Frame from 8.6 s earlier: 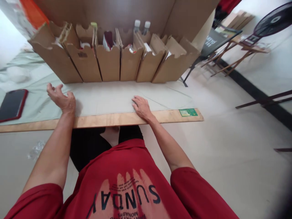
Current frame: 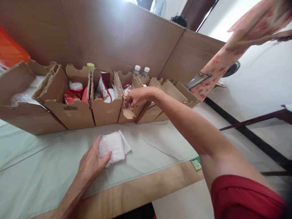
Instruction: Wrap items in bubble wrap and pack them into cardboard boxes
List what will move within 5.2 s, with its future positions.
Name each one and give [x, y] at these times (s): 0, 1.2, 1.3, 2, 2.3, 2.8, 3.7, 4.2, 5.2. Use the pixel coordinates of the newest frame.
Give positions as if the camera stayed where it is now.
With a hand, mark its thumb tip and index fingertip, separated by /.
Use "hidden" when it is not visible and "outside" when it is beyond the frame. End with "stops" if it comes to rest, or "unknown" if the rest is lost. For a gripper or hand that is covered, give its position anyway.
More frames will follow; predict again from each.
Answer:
bubble wrap piece: hidden [105, 146] [95, 150] [94, 150] [100, 148] [65, 149] hidden hidden hidden
bubble wrap sheet: [112, 94] [112, 94] [112, 94] [115, 95] [108, 99] [105, 149] [105, 149] [105, 149] hidden
curled bubble wrap piece: [76, 86] [76, 86] [76, 86] [76, 86] [76, 86] [76, 86] [70, 108] [72, 141] [66, 147]
bubble wrap sheet: [28, 92] [28, 92] [28, 92] [28, 92] [28, 92] [28, 92] [28, 92] [25, 91] [96, 145]
left hand: [108, 150]/[98, 136] [107, 152]/[103, 133] [109, 153]/[111, 139] [106, 151]/[110, 142] [101, 153]/[93, 133] [96, 156]/[92, 139] [80, 163]/[58, 147] [89, 160]/[94, 149] [64, 158]/[69, 148]
right hand: [133, 108]/[126, 108] [118, 159]/[119, 161] [118, 159]/[117, 160] [113, 90]/[113, 88] [117, 96]/[120, 94] [97, 120]/[95, 119] [81, 119]/[83, 120] [25, 90]/[28, 93] [99, 171]/[101, 161]

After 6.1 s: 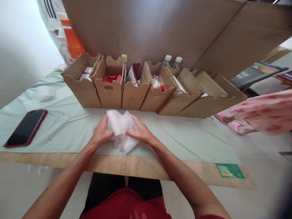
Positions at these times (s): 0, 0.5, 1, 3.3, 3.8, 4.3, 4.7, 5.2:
cardboard box with red snack packets: [229, 91] [229, 91] [229, 91] [233, 121] [195, 119] [176, 117] [155, 116] [158, 117]
bubble wrap sheet: [121, 127] [41, 111] [45, 92] hidden hidden hidden hidden hidden
left hand: [118, 127]/[114, 114] [51, 118]/[37, 114] [64, 101]/[43, 95] unknown
right hand: [127, 133]/[127, 114] [66, 110]/[50, 97] [53, 83]/[52, 80] [241, 125]/[238, 126] [202, 90]/[195, 91] [188, 136]/[186, 125] [172, 140]/[173, 129] [173, 138]/[175, 132]

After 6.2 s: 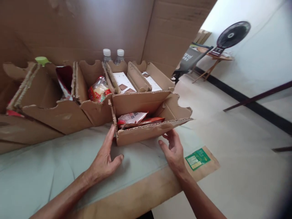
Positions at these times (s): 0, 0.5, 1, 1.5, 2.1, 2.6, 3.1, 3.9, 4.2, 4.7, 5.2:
cardboard box with red snack packets: [148, 119] [145, 113] stops
long bubble wrap strip: hidden hidden hidden hidden hidden hidden hidden hidden outside [103, 162] [105, 164]
left hand: [120, 153]/[114, 128] outside/[103, 208] outside outside unknown
right hand: [160, 139]/[167, 126] [117, 168]/[114, 163] [74, 189]/[68, 188] [60, 191]/[56, 190] [54, 198]/[46, 201] [56, 202]/[46, 205] outside unknown

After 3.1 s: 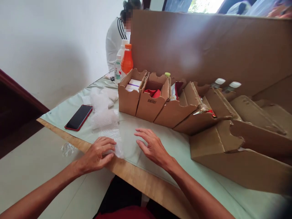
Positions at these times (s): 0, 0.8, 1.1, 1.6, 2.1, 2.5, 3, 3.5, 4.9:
bubble wrap sheet: [111, 140] [107, 128] [104, 97] [109, 113] stops
long bubble wrap strip: hidden [106, 84] [165, 122] [200, 167] [186, 169] [195, 183] [180, 178] [171, 175] [170, 167]
left hand: [111, 152]/[115, 152] [101, 130]/[103, 130] [97, 86]/[97, 87] [115, 116]/[113, 107] unknown
right hand: [138, 140]/[133, 136] [119, 83]/[116, 81] [177, 122]/[181, 119] [210, 164]/[212, 165] [210, 181]/[209, 171] [236, 212]/[239, 188] [229, 202]/[228, 188] [182, 198]/[183, 179] [187, 200]/[176, 187]

